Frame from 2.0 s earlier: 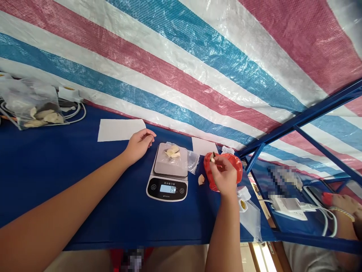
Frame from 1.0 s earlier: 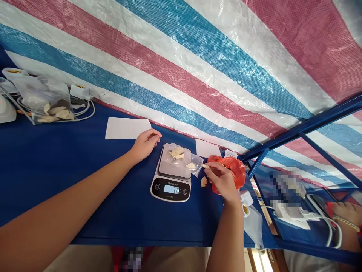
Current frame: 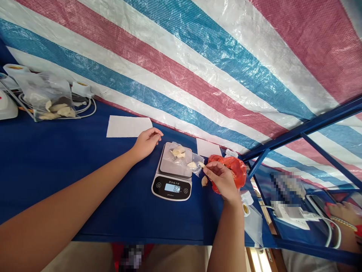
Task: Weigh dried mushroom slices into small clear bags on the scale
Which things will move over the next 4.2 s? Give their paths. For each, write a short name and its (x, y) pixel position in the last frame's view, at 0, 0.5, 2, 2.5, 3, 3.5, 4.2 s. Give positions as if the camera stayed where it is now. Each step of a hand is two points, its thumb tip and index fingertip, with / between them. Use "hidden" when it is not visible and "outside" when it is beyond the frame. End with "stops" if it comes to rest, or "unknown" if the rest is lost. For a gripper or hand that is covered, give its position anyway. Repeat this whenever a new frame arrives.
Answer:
small clear bag of pale mushroom slices: (184, 158) (185, 158) (185, 159) (185, 159) (191, 152) (179, 141) (185, 155)
small dried mushroom sliver: (202, 165) (193, 163) (193, 163) (193, 163) hidden hidden hidden
right hand: (205, 168)/(207, 168) (203, 166)/(206, 165) (208, 164)/(210, 165) (211, 160)/(210, 166) (200, 137)/(198, 136) (190, 126)/(191, 125) (204, 189)/(204, 191)

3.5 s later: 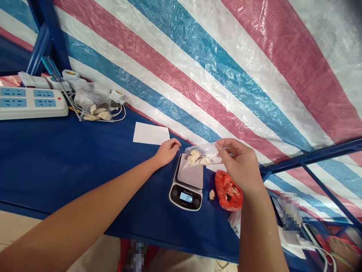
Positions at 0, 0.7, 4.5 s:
small clear bag of pale mushroom slices: (202, 156) (99, 122) (99, 122)
right hand: (217, 147)/(216, 145) (215, 201)/(212, 204) (147, 259)/(145, 244)

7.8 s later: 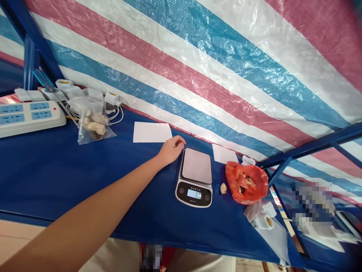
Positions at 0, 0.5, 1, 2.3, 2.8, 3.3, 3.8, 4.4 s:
small clear zip bag: hidden hidden (262, 213) (255, 214) (258, 211) (257, 205) (251, 200) (236, 191)
left hand: (183, 145)/(185, 146) (184, 145)/(186, 146) (183, 145)/(186, 145) (184, 145)/(186, 146) (184, 145)/(186, 146) (184, 145)/(186, 147) (182, 144)/(185, 144) (227, 213)/(217, 205)

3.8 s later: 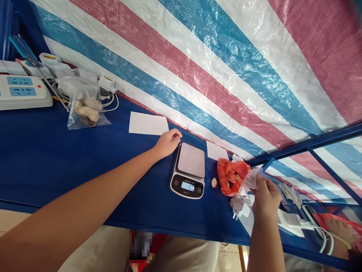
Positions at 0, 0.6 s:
small clear zip bag: (238, 192) (229, 181)
left hand: (178, 137)/(181, 138) (219, 201)/(210, 194)

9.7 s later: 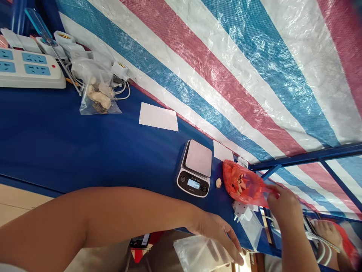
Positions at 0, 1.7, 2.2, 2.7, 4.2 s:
left hand: outside/(239, 254) (223, 270)/(240, 254) outside/(239, 255) outside/(240, 258) unknown
right hand: (271, 194)/(266, 187) (234, 174)/(236, 176) (237, 175)/(238, 176) unknown

